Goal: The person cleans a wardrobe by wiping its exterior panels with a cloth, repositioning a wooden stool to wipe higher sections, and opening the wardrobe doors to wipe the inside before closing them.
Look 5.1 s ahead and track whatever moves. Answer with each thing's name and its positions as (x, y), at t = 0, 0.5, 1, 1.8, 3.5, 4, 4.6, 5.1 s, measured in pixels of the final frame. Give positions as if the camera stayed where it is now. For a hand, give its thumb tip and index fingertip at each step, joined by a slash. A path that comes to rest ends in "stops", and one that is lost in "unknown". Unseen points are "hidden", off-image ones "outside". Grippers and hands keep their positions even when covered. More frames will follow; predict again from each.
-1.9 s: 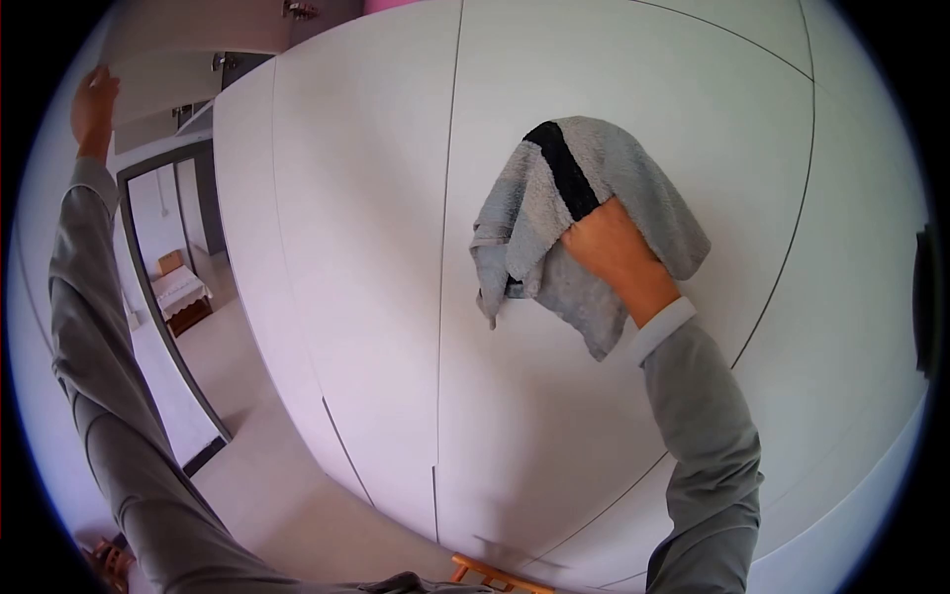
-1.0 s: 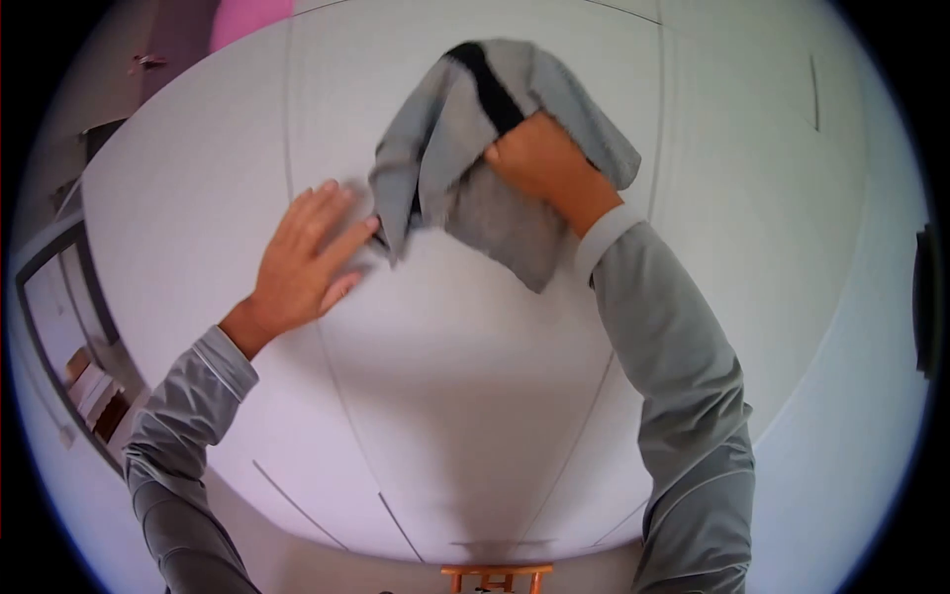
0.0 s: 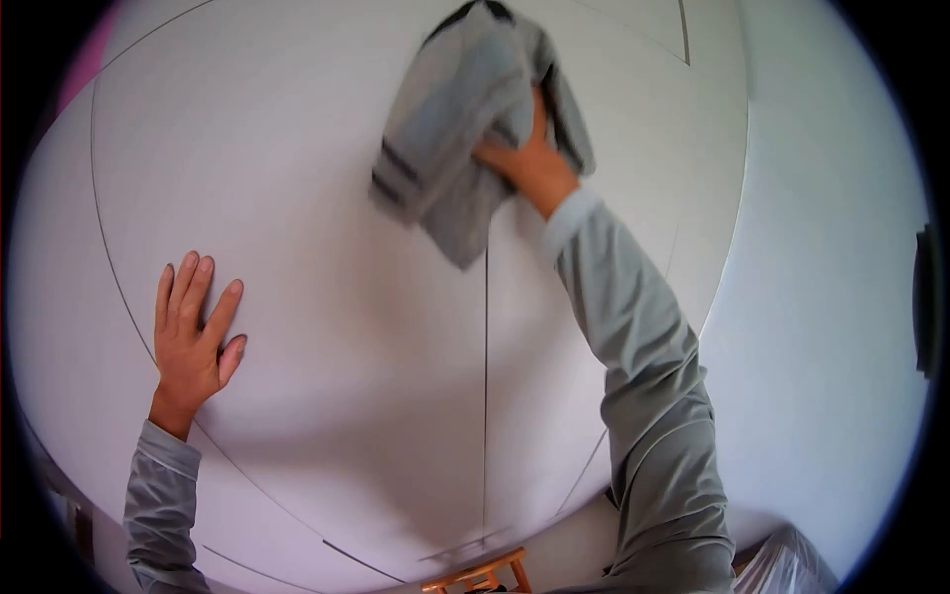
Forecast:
gray cloth with black stripes: (472, 122) (509, 103) (631, 99) (609, 106) (687, 270) (868, 283) (690, 303) (689, 256)
left hand: (233, 328)/(234, 280) (235, 332)/(240, 283) (242, 330)/(252, 278) (291, 334)/(293, 294) (478, 344)/(517, 255) (859, 306)/(879, 248) (615, 312)/(664, 200) (594, 299)/(652, 193)
right hand: (448, 133)/(484, 62) (491, 83)/(520, 21) (634, 92)/(656, 64) (596, 79)/(622, 49) (636, 303)/(648, 262) (862, 295)/(877, 228) (654, 338)/(670, 284) (683, 250)/(699, 170)

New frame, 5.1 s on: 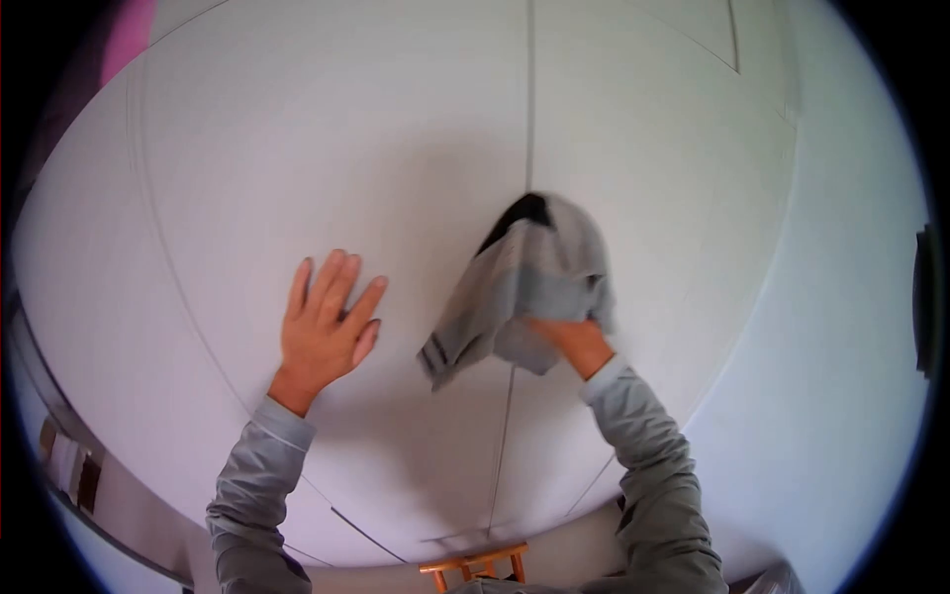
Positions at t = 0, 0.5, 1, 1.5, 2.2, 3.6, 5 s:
gray cloth with black stripes: (522, 282) (476, 167) (677, 98) (694, 282) (588, 372) (566, 398) (425, 525)
left hand: (377, 303)/(390, 262) (363, 324)/(373, 278) (376, 320)/(383, 266) (352, 299)/(361, 252) (358, 294)/(367, 248) (368, 291)/(374, 246) (416, 507)/(424, 494)
right hand: (526, 277)/(537, 218) (461, 209)/(462, 156) (650, 108)/(646, 70) (672, 295)/(683, 266) (534, 393)/(544, 357) (514, 415)/(514, 396) (437, 535)/(424, 519)

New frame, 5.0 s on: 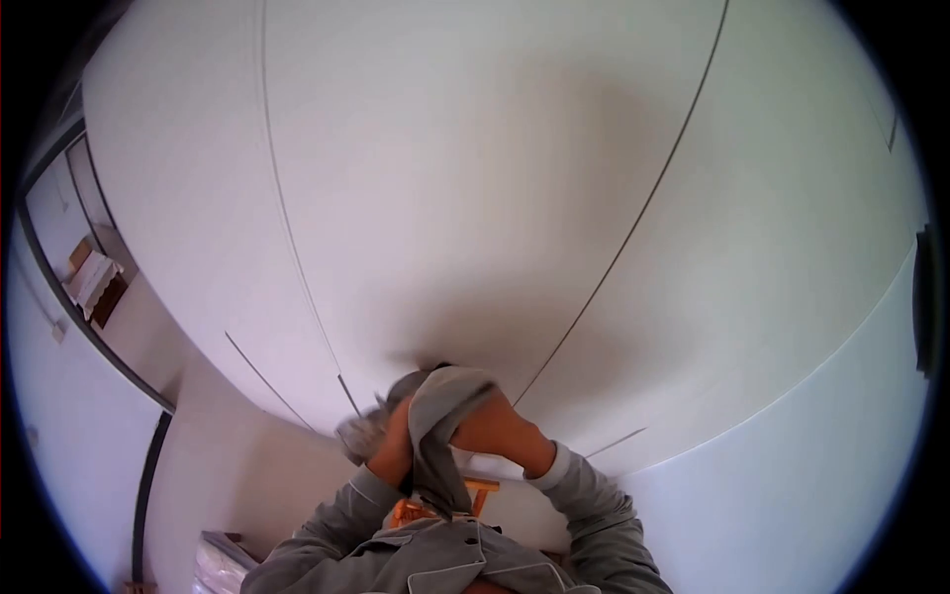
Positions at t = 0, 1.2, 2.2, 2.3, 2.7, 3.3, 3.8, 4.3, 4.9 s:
gray cloth with black stripes: (430, 416) (330, 298) (293, 319) (313, 326) (250, 301) (311, 371) (322, 324) (269, 127) (276, 21)
left hand: (428, 397)/(439, 388) (318, 301)/(332, 280) (312, 330)/(321, 322) (346, 367)/(357, 353) (266, 304)/(262, 301) (292, 364)/(310, 358) (338, 325)/(352, 307) (287, 119)/(270, 92) (313, 15)/outside
right hand: (439, 429)/(434, 410) (674, 125)/(691, 82) (678, 136)/(692, 91) (678, 138)/(691, 93) (683, 152)/(698, 106) (685, 154)/(695, 107) (678, 151)/(693, 105) (673, 153)/(686, 108) unknown

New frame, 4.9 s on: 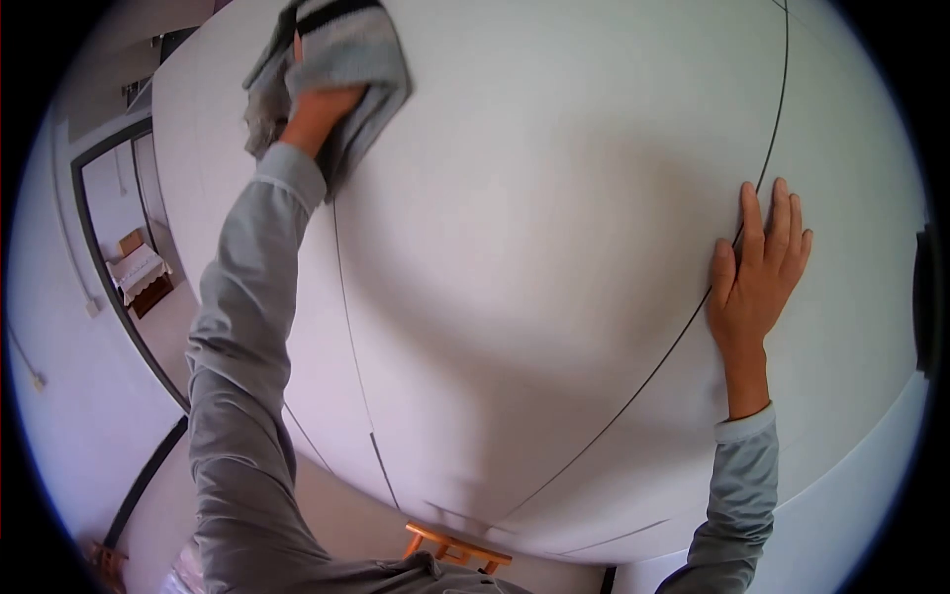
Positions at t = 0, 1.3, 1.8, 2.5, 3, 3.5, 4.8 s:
gray cloth with black stripes: (338, 67) hidden (708, 93) (363, 15) (299, 27) (304, 21) (189, 101)

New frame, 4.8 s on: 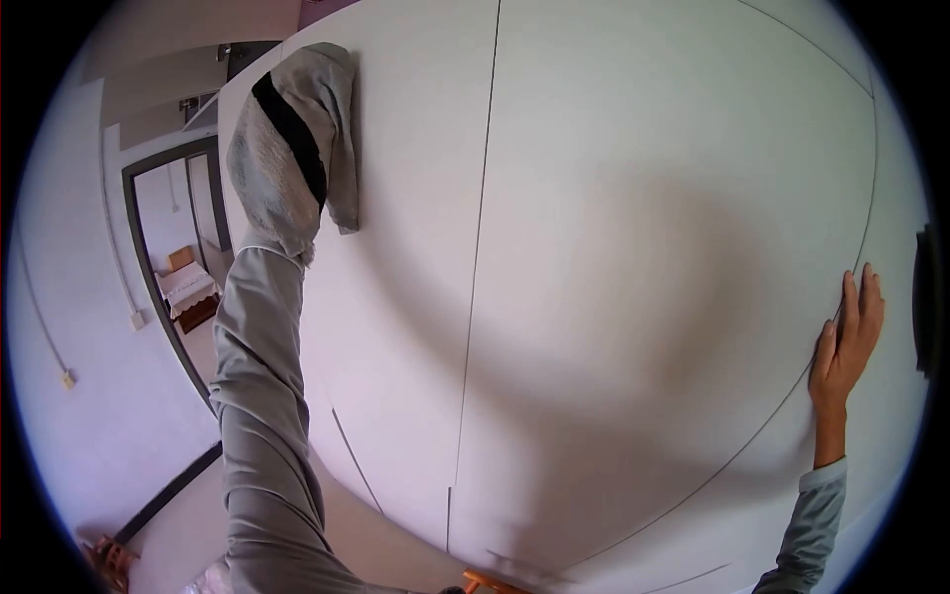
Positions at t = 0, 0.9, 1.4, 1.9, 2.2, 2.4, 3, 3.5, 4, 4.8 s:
gray cloth with black stripes: (294, 141) (406, 78) (320, 85) (302, 158) (298, 174) (316, 131) (407, 93) (369, 78) (494, 43) outside
left hand: (311, 117)/(306, 89) outside (312, 34)/(306, 20) (272, 127)/(292, 103) (282, 140)/(300, 118) (321, 85)/(333, 62) outside outside outside outside
right hand: (838, 318)/(850, 272) (835, 329)/(848, 284) (834, 328)/(844, 285) (836, 330)/(847, 287) (836, 331)/(849, 286) (837, 332)/(849, 289) (834, 331)/(849, 287) (836, 330)/(848, 287) (835, 335)/(848, 292) (828, 346)/(843, 307)

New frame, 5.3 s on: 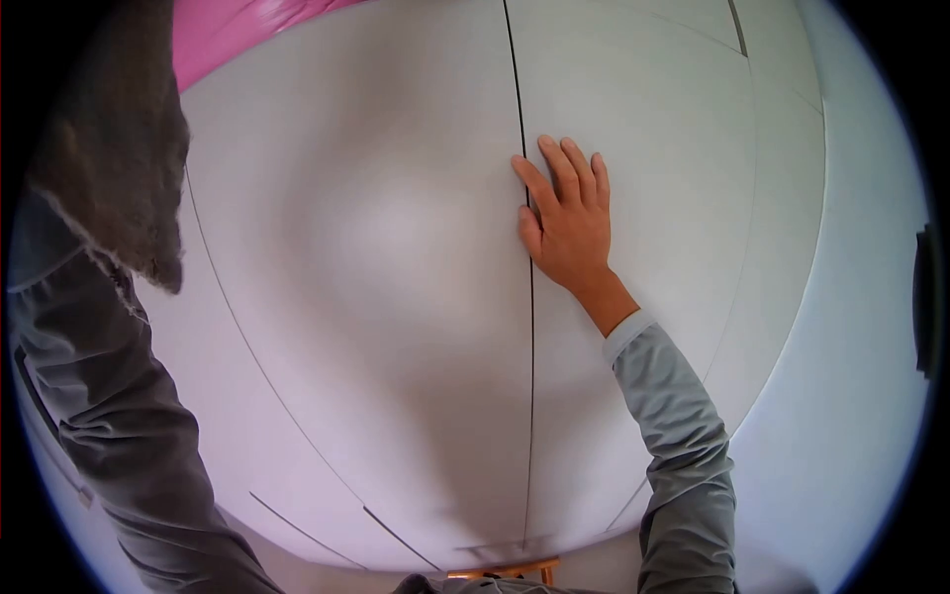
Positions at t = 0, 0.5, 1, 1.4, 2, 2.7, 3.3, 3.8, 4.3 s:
gray cloth with black stripes: (119, 141) (159, 232) (323, 71) (270, 92) (223, 117) (378, 107) (177, 179) (397, 121) (452, 150)
left hand: (113, 55)/(127, 21) (148, 73)/(164, 38) outside unknown

